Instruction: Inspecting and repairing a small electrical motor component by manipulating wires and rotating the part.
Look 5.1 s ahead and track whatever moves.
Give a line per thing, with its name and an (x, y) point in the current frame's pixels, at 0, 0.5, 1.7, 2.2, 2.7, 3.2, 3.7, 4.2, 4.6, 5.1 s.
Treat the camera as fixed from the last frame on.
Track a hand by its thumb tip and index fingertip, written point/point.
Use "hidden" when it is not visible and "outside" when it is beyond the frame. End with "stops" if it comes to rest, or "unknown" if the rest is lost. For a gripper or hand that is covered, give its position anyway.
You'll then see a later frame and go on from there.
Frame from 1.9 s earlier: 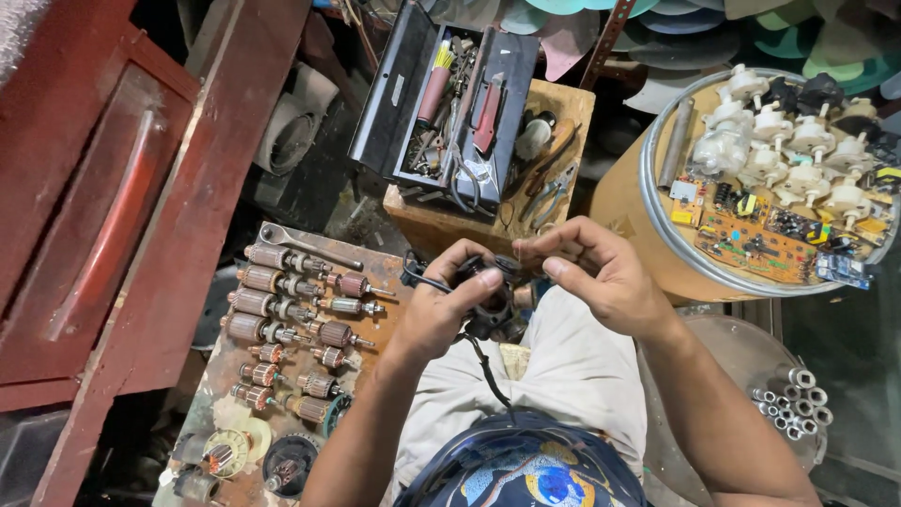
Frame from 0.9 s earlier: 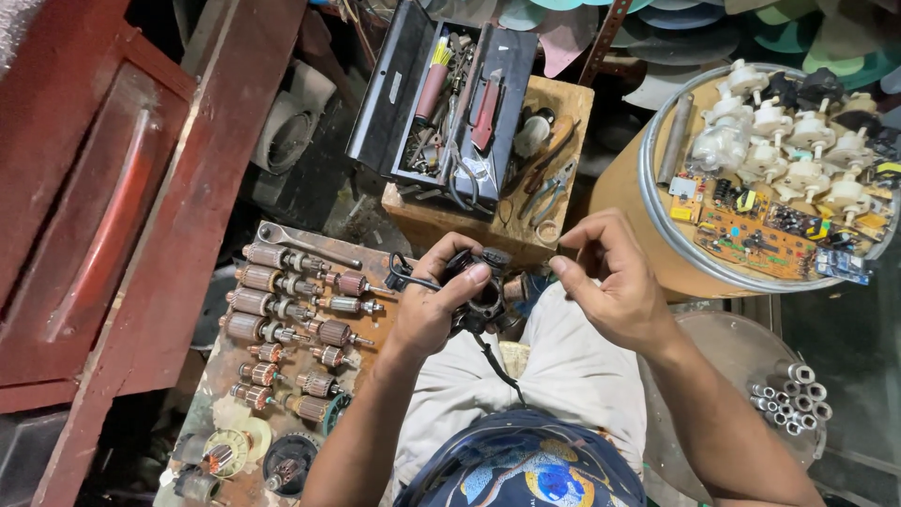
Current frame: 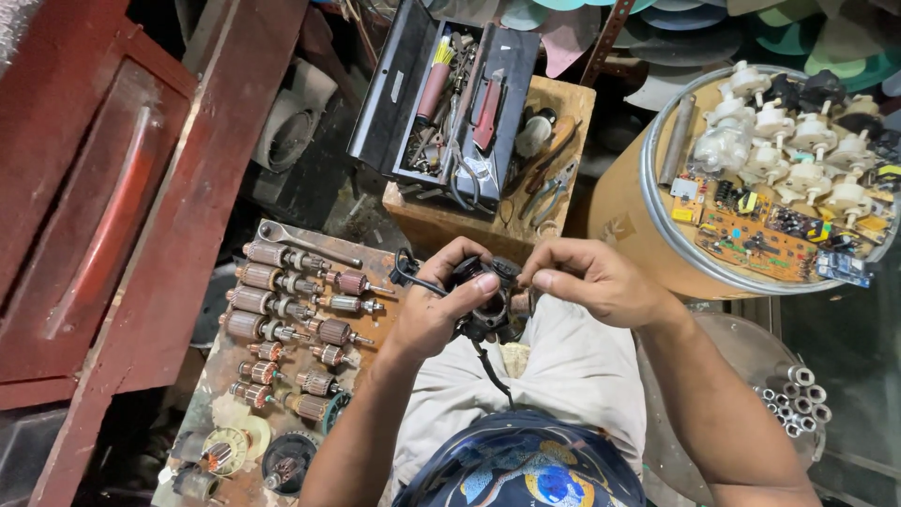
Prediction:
black motor stator with copper coils and cable: (487, 294) (476, 277) (469, 264) (462, 265) (477, 271) (468, 270) (490, 276) (493, 274) (489, 272) (477, 274)
left hand: (495, 281)/(491, 267) (481, 257)/(476, 251) (492, 250)/(473, 239) (469, 260)/(454, 245) (494, 279)/(471, 258) (485, 276)/(460, 257) (506, 286)/(484, 260) (508, 283)/(486, 259) (501, 277)/(482, 255) (476, 260)/(468, 246)
right hand: (538, 277)/(523, 286) (552, 292)/(541, 303) (574, 278)/(560, 291) (647, 228)/(672, 200) (499, 307)/(502, 239) (531, 286)/(521, 275) (519, 265)/(521, 272) (513, 261)/(526, 281) (516, 270)/(532, 287) (528, 268)/(548, 281)

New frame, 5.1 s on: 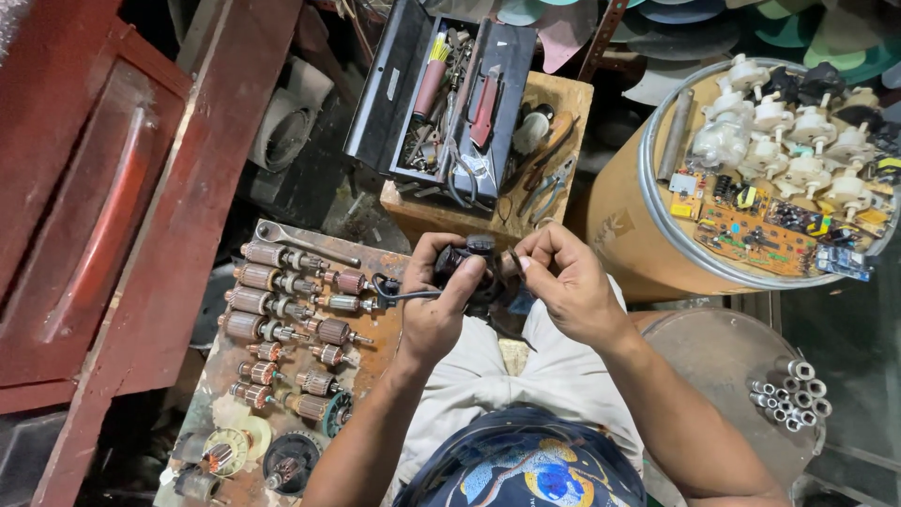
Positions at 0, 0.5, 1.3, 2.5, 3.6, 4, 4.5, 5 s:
black motor stator with copper coils and cable: (473, 273) (470, 280) (480, 280) (486, 297) (476, 284) (472, 286) (481, 282) (499, 292)
left hand: (472, 260)/(464, 245) (448, 240)/(458, 244) (459, 249)/(460, 244) (493, 274)/(489, 269) (468, 250)/(472, 248) (460, 250)/(467, 244) (457, 252)/(485, 267) (473, 261)/(504, 272)
right hand: (524, 267)/(545, 280) (522, 286)/(522, 270) (512, 269)/(504, 263) (596, 219)/(579, 220) (539, 270)/(524, 269) (540, 258)/(533, 249) (509, 295)/(502, 252) (528, 297)/(522, 289)

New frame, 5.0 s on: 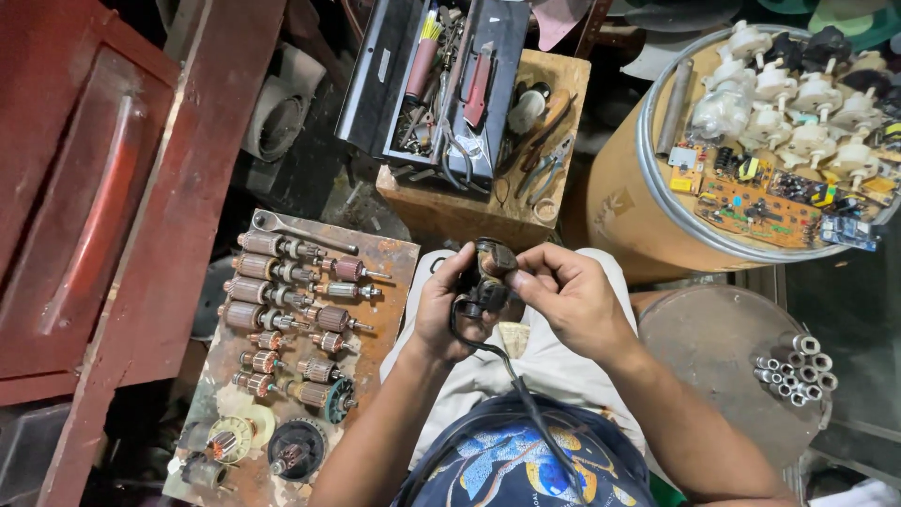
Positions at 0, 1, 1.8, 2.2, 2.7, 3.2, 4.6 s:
black motor stator with copper coils and cable: (487, 277) (469, 278) (459, 273) (472, 286) (461, 278) (478, 285) (448, 276)
left hand: (461, 247)/(493, 258) (450, 240)/(458, 254) (453, 245)/(456, 246) (471, 262)/(470, 259) (445, 242)/(455, 245) (476, 263)/(475, 257) (426, 245)/(435, 243)
right hand: (516, 282)/(510, 274) (556, 287)/(546, 295) (545, 274)/(538, 275) (512, 229)/(495, 233) (527, 279)/(516, 283) (537, 250)/(536, 240) (579, 235)/(565, 239)

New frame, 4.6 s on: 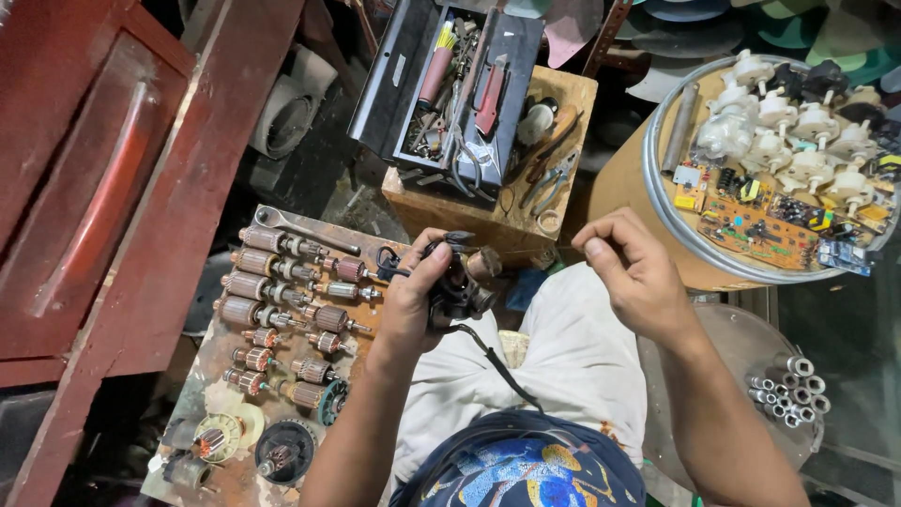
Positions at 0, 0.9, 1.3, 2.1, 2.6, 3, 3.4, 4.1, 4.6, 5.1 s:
black motor stator with copper coils and cable: (460, 277) (473, 275) (467, 270) (473, 276) (486, 287) (486, 292) (493, 291) (484, 274) (492, 288) (465, 268)
left hand: (440, 245)/(449, 244) (467, 250)/(465, 246) (464, 250)/(458, 247) (468, 247)/(469, 250) (483, 263)/(483, 261) (491, 273)/(490, 265) (501, 306)/(494, 274) (492, 288)/(484, 258) (498, 303)/(491, 270) (461, 260)/(456, 241)
right hand: (594, 243)/(579, 247) (569, 275)/(543, 245) (518, 285)/(520, 276) (562, 294)/(557, 309) (542, 242)/(533, 248) (563, 225)/(554, 232) (550, 286)/(531, 280) (546, 294)/(531, 302) (585, 205)/(575, 214) (608, 264)/(593, 271)

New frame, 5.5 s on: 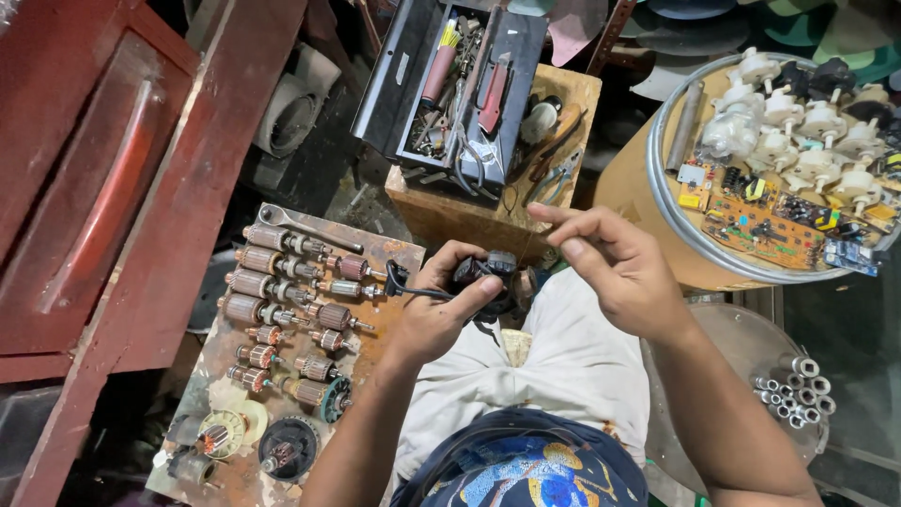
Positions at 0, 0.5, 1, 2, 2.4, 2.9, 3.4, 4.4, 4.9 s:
black motor stator with copper coils and cable: (493, 284) (471, 269) (497, 292) (492, 277) (495, 285) (494, 284) (496, 284) (522, 284) (535, 277)
left hand: (498, 285)/(488, 261) (472, 256)/(466, 242) (502, 285)/(493, 266) (502, 297)/(492, 260) (496, 288)/(508, 300) (492, 287)/(503, 299) (488, 281)/(502, 292) (524, 288)/(533, 300) (450, 264)/(410, 215)
right hand: (570, 243)/(552, 245) (573, 302)/(562, 311) (578, 215)/(565, 202) (616, 252)/(623, 213) (547, 302)/(540, 267) (535, 286)/(523, 284) (540, 294)/(525, 289) (555, 234)/(539, 240) (579, 223)/(569, 221)

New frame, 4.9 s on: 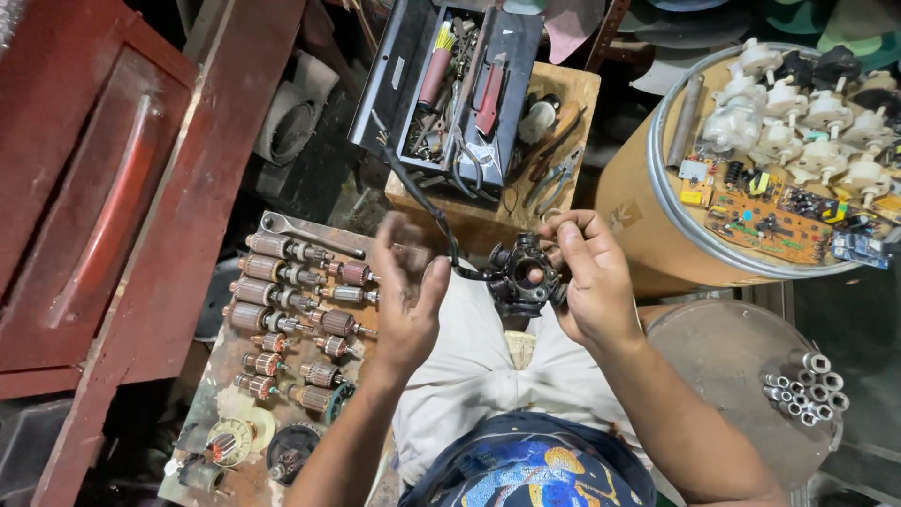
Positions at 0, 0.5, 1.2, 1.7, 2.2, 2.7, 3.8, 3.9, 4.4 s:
black motor stator with copper coils and cable: (527, 276) (504, 288) (481, 275) (494, 286) (495, 271) (496, 292) (490, 293) (493, 293) (459, 273)
left hand: (440, 266)/(401, 218) (487, 278)/(487, 249) (459, 259)/(460, 239) (483, 271)/(473, 245) (496, 282)/(467, 253) (483, 275)/(481, 250) (478, 271)/(476, 256) (484, 273)/(476, 255) (442, 246)/(439, 243)
right hand: (569, 221)/(558, 220) (550, 246)/(535, 247) (586, 265)/(575, 263) (543, 287)/(523, 241) (535, 275)/(532, 258) (538, 276)/(535, 266) (591, 203)/(577, 204) (598, 192)/(583, 196) (611, 251)/(600, 253)

